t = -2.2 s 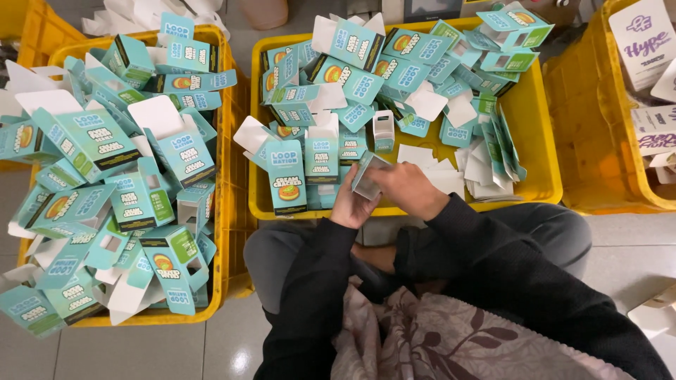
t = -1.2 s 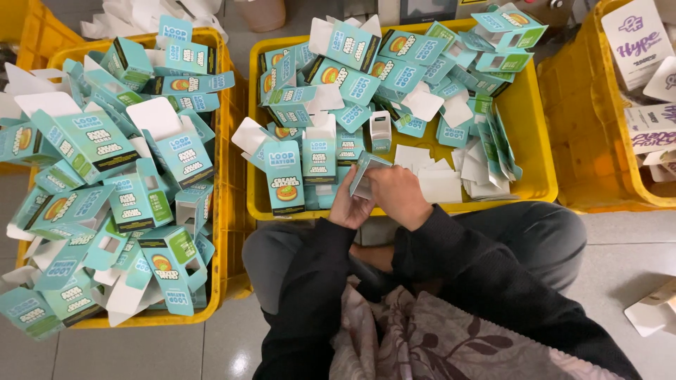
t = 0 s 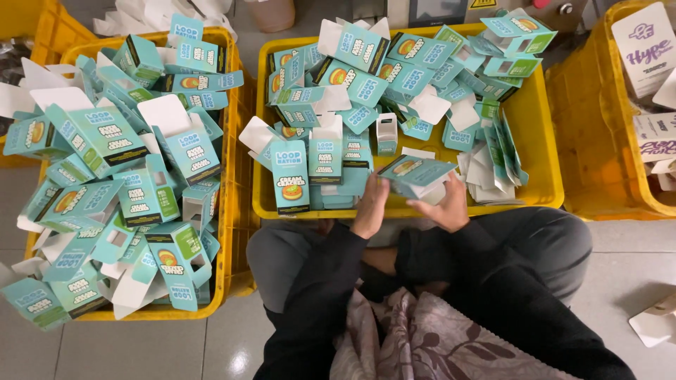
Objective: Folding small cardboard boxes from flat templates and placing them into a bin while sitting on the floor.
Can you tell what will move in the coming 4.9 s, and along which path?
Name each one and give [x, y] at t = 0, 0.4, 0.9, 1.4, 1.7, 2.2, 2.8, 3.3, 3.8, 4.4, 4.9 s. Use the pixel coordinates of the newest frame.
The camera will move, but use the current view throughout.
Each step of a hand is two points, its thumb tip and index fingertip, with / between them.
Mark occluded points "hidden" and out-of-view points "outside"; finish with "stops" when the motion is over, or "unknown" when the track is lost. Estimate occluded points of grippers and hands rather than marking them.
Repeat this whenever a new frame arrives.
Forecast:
teal cream cracker box: [416, 175] [398, 170] [324, 124] [326, 114] stops
teal cream cracker box: hidden hidden hidden hidden [502, 133] [512, 142] [400, 157] [388, 177] [388, 171] [397, 170] [400, 172]
left hand: [395, 178]/[377, 166] [394, 187]/[376, 161] [338, 135]/[314, 115] [364, 153]/[344, 132] [370, 158]/[354, 139] [371, 162]/[359, 144] [401, 193]/[394, 164] [400, 189]/[388, 178] [392, 174]/[386, 177] [366, 163]/[382, 161] [417, 197]/[393, 165]
right hand: [406, 203]/[425, 165] [406, 211]/[426, 155] [437, 191]/[446, 173] [469, 156]/[470, 149] [495, 142]/[513, 128] [533, 140]/[539, 142] [428, 160]/[422, 161] [407, 188]/[405, 204] [404, 180]/[403, 171] [409, 186]/[402, 166] [396, 193]/[414, 162]

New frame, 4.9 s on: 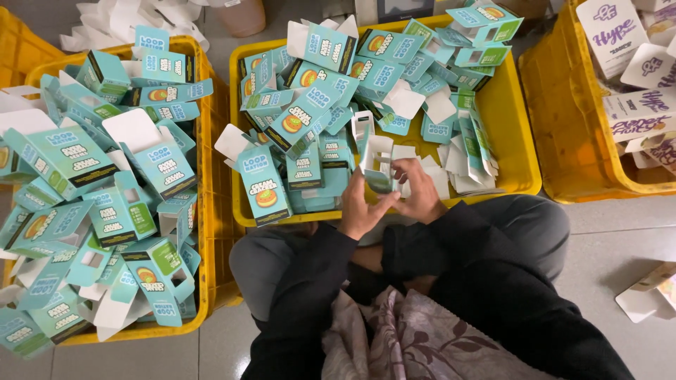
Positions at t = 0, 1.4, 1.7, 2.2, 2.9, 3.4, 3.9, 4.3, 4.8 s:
teal cream cracker box: [380, 169] [383, 207] [378, 195] [376, 200] [380, 199] [382, 198] [379, 200] [379, 199] [386, 203]
left hand: [398, 193]/[373, 162] [379, 183]/[378, 174] [402, 202]/[365, 154] [392, 209]/[352, 158] [394, 211]/[354, 158] [394, 213]/[357, 160] [397, 210]/[354, 156] [396, 209]/[351, 153] [401, 217]/[365, 152]
right hand: [378, 190]/[393, 158] [397, 177]/[400, 185] [394, 176]/[409, 151] [389, 181]/[389, 171] [394, 173]/[387, 176] [387, 173]/[384, 167] [389, 181]/[378, 165] [389, 190]/[381, 168] [397, 189]/[385, 169]

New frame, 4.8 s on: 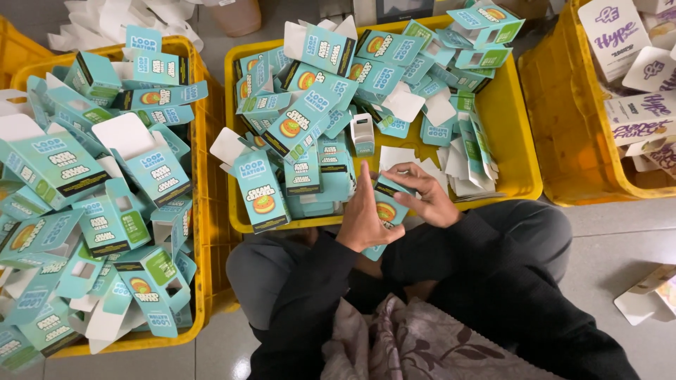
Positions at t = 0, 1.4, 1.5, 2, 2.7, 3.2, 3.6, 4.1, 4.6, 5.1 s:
teal cream cracker box: [386, 210] [333, 170] [334, 171] [330, 169] [334, 168] [335, 168] [338, 168] [340, 170] [342, 174] [348, 176]
white cardboard insert: hidden hidden hidden hidden hidden hidden hidden [418, 183] [416, 180] [423, 130]
left hand: [400, 223]/[363, 158] [313, 152]/[347, 158] [313, 152]/[346, 158] [312, 151]/[343, 157] [314, 151]/[345, 158] [315, 151]/[345, 158] [318, 151]/[347, 158] [320, 151]/[349, 159] [326, 159]/[350, 163] [333, 161]/[350, 166]
right hand: [396, 195]/[384, 176] [418, 188]/[413, 159] [415, 182]/[415, 159] [416, 170]/[416, 156] [401, 171]/[407, 163] [410, 177]/[401, 156] [415, 158]/[412, 161] [399, 190]/[408, 168] [408, 181]/[413, 163] [423, 145]/[416, 125]

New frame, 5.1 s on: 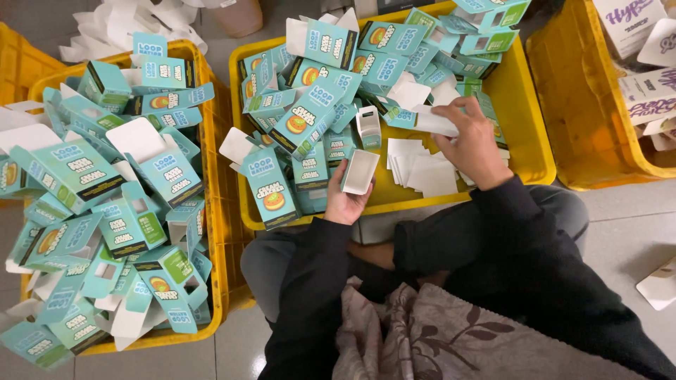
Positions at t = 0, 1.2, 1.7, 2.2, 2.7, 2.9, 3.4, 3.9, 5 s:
teal cream cracker box: [359, 172] [365, 173] [363, 169] [371, 172] [298, 76] [298, 64] stops
teal cream cracker box: [487, 125] [487, 125] [487, 125] [487, 125] [487, 125] [487, 125] [476, 111] [487, 98] [394, 124]
left hand: [343, 157]/[361, 162] [351, 156]/[367, 164] [348, 147]/[356, 166] [355, 158]/[368, 160] [292, 61]/[245, 52] [293, 66]/[248, 46] [404, 204]/[383, 185] [414, 231]/[395, 227] [443, 153]/[386, 120]
right hand: [436, 136]/[428, 117] [370, 183]/[374, 192] [375, 175]/[370, 180] [384, 188]/[386, 189] [460, 185]/[454, 177] [458, 181]/[452, 172] [459, 139]/[479, 133] [516, 114]/[517, 111] [416, 172]/[419, 157]

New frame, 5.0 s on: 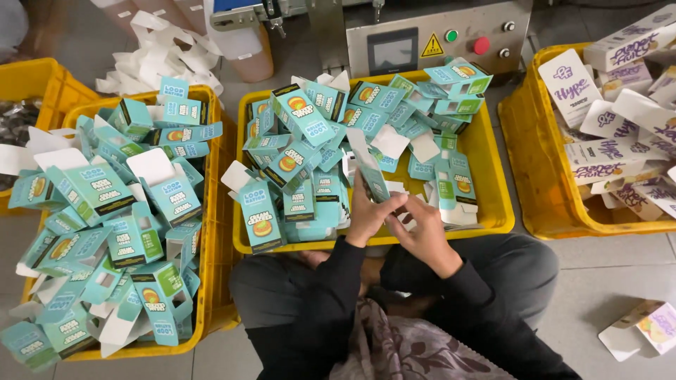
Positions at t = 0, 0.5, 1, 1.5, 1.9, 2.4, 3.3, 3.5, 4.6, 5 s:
teal cream cracker box: [370, 172] [370, 188] [401, 186] [393, 228] [389, 217] [388, 226] [381, 229] [381, 230] [360, 226] [233, 153]
left hand: [410, 200]/[366, 167] [368, 185]/[366, 182] [390, 216]/[367, 177] [397, 237]/[384, 199] [409, 238]/[361, 182] [404, 253]/[360, 197] [392, 261]/[353, 195] [393, 261]/[355, 194] [381, 242]/[336, 186] [236, 135]/[213, 134]
right hand: [387, 214]/[389, 202] [407, 200]/[398, 176] [402, 203]/[407, 199] [402, 213]/[404, 205] [400, 203]/[411, 189] [394, 203]/[390, 197] [378, 226]/[372, 202] [378, 228]/[372, 202] [405, 228]/[397, 202] [436, 225]/[434, 208]

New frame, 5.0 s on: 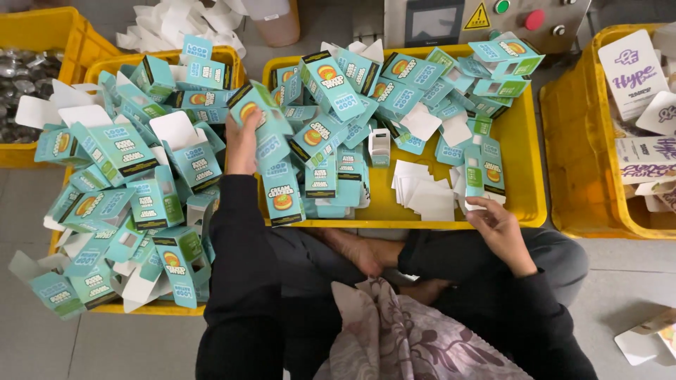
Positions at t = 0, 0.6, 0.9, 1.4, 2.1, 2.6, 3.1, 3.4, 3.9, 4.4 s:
teal cream cracker box: [260, 125] [423, 47] [405, 65] [397, 69] stops
teal cream cracker box: [484, 168] [484, 168] [484, 168] [489, 160] [433, 179] [419, 198] [444, 206] [438, 216] [438, 239] [435, 224]
left hand: [264, 106]/[240, 103] [414, 70]/[421, 37] [433, 88]/[415, 61] [442, 172]/[436, 151] [467, 201]/[418, 156] [425, 180]/[407, 165] [448, 225]/[418, 162] [444, 225]/[428, 168] [436, 244]/[430, 203] [460, 252]/[413, 173]
right hand: [468, 217]/[468, 199] [468, 221]/[466, 205] [462, 219]/[460, 206] [472, 178]/[494, 169] [447, 205]/[462, 169] [450, 217]/[432, 194] [454, 210]/[473, 174] [453, 209]/[460, 176] [452, 216]/[467, 199] [446, 208]/[454, 192]

